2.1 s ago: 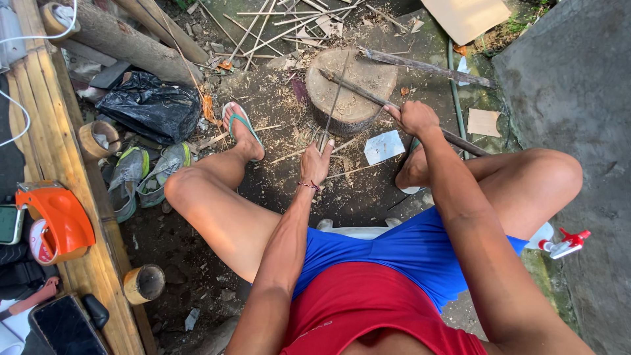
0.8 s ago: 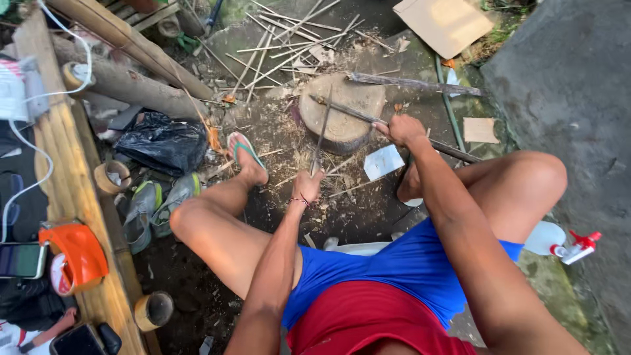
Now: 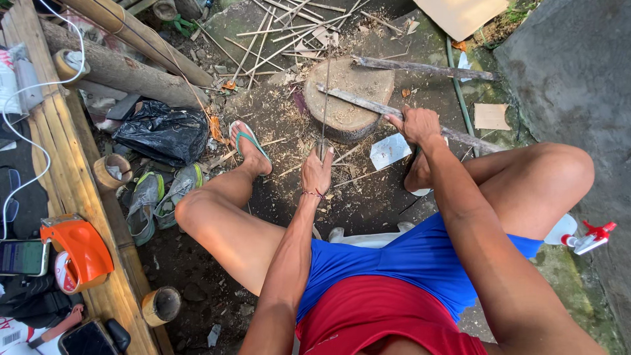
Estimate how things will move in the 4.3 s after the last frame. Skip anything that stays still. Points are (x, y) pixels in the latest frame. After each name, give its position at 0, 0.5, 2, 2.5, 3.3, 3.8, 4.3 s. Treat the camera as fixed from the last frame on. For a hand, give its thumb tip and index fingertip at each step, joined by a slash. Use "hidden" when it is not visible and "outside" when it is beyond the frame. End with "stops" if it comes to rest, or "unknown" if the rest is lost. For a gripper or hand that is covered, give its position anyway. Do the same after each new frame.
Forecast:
machete with wooden handle: (325, 108) (331, 121) (332, 128) (327, 122) (332, 125) (330, 109) (307, 64)
long weathered bamboo strip: (409, 119) (413, 121) (418, 127) (416, 125) (419, 125) stops
left hand: (331, 148)/(325, 157) (331, 154)/(326, 168) (337, 156)/(325, 166) (331, 144)/(327, 155) (334, 154)/(321, 156) (336, 140)/(329, 149) (336, 110)/(329, 114)

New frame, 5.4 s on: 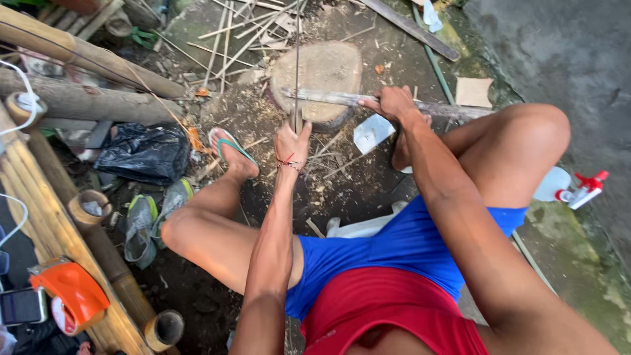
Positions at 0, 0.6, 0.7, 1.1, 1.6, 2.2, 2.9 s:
machete with wooden handle: (297, 74) (300, 102) (288, 67) (225, 60) (241, 20) (131, 68) (140, 40)
long weathered bamboo strip: (392, 105) (395, 107) (393, 105) (385, 59) (376, 15) outside outside
left hand: (308, 122)/(300, 133) (310, 135)/(299, 141) (302, 115)/(295, 117) (257, 96)/(230, 77) (259, 80)/(239, 77) (187, 105)/(180, 111) (216, 100)/(220, 100)
right hand: (354, 102)/(372, 102) (354, 104)/(375, 108) (354, 103)/(370, 104) (336, 81)/(361, 69) (328, 47)/(355, 30) (311, 17)/(330, 12) (256, 26)/(262, 24)

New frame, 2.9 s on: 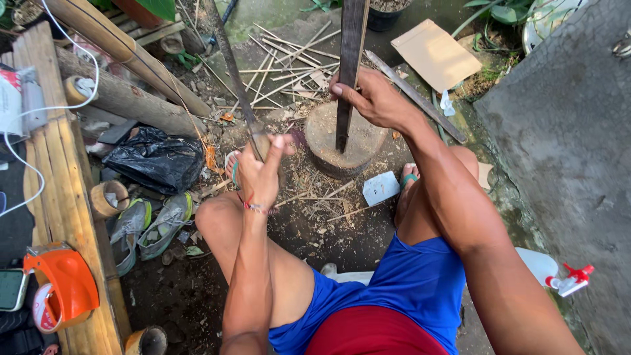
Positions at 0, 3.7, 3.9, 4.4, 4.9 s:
machete with wooden handle: (235, 77) (312, 98) (296, 111) (316, 150) (326, 144)
long weathered bamboo strip: (350, 59) hidden (317, 123) (328, 128) (321, 120)
left hand: (280, 137)/(279, 138) (317, 192)/(311, 189) (306, 195)/(302, 195) (318, 209)/(310, 205) (327, 205)/(321, 207)

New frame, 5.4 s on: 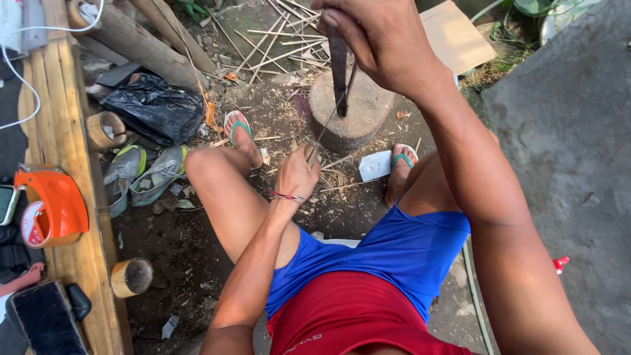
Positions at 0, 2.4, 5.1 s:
machete with wooden handle: (331, 115) (324, 147) (348, 74)
long weathered bamboo strip: (338, 57) (407, 54) (357, 66)
left hand: (320, 160)/(313, 157) (306, 192)/(294, 193) (341, 150)/(331, 146)
right hand: (333, 18)/(325, 9) (451, 13)/(449, 15) (344, 1)/outside

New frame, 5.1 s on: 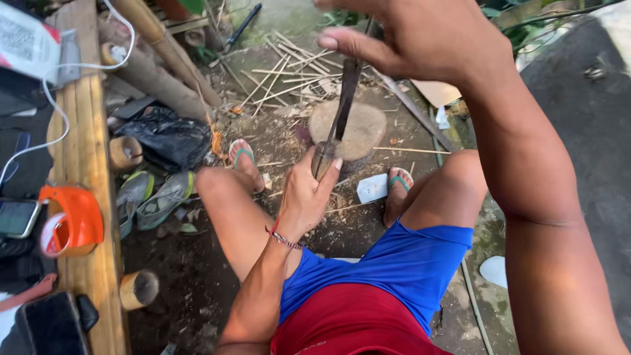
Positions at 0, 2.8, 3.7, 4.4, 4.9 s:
machete with wooden handle: (342, 99) (336, 156) (361, 80) (359, 84) (360, 75)
long weathered bamboo strip: (348, 89) (441, 78) (357, 98) stops
left hand: (338, 161)/(329, 159) (331, 197)/(323, 203) (354, 169)/(343, 175) (354, 167)/(337, 172) (355, 164)/(343, 171)
right hand: (336, 43)/(340, 7) (465, 67)/(466, 66) (361, 85)/(365, 75) stops

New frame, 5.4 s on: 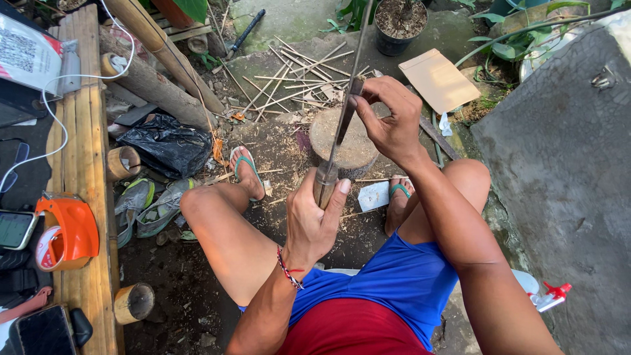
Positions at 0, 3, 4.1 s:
machete with wooden handle: (348, 94) (357, 60) (351, 129)
long weathered bamboo strip: (349, 108) (368, 46) (366, 91)
left hand: (346, 179)/(333, 185) (346, 118)/(339, 121) (343, 167)/(339, 171)
right hand: (354, 97)/(358, 86) (366, 7)/(373, 8) (371, 49)/(370, 29)

